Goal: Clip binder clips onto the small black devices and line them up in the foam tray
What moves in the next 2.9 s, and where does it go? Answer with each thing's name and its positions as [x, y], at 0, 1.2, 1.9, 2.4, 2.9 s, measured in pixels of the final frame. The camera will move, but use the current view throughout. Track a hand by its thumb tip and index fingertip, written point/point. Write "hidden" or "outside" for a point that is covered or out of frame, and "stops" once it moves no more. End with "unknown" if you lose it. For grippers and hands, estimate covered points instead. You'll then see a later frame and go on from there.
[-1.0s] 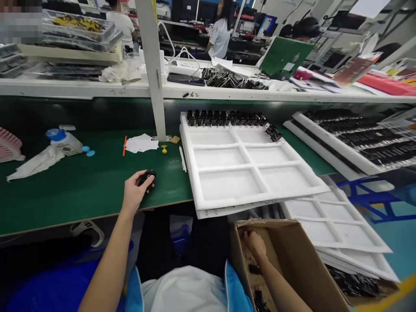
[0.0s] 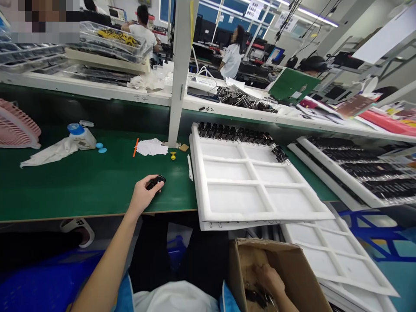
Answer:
small black device: [155, 182] [191, 210] [194, 209] [274, 150] [275, 148]
black binder clip: hidden [215, 208] [213, 211] [279, 154] [280, 151]
left hand: [164, 182]/[161, 177] [201, 212]/[199, 200] [206, 213]/[206, 201] [155, 173]/[148, 165] [149, 178]/[146, 172]

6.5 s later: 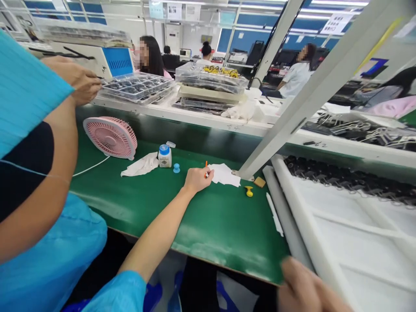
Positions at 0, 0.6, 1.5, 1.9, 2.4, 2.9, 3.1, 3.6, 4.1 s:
left hand: [211, 171]/[208, 176] [203, 161]/[202, 168] [207, 157]/[207, 159] [213, 164]/[210, 165] [216, 166]/[211, 165] [218, 170]/[211, 164] [219, 171]/[211, 164] [218, 175]/[212, 163] [216, 175]/[214, 165]
right hand: [277, 242]/[274, 252] [205, 163]/[205, 159] [203, 169]/[203, 160] [200, 172]/[200, 163] stops

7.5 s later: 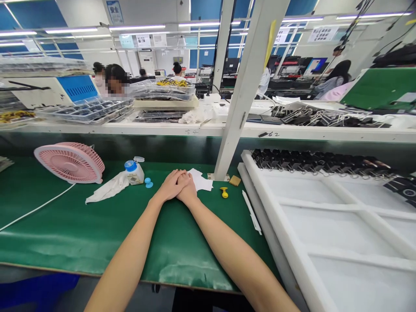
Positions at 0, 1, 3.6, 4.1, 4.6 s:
left hand: [188, 178]/[186, 171] [182, 169]/[181, 161] unknown
right hand: [174, 182]/[175, 170] [182, 168]/[181, 163] [192, 170]/[194, 183] [194, 170]/[194, 183] unknown

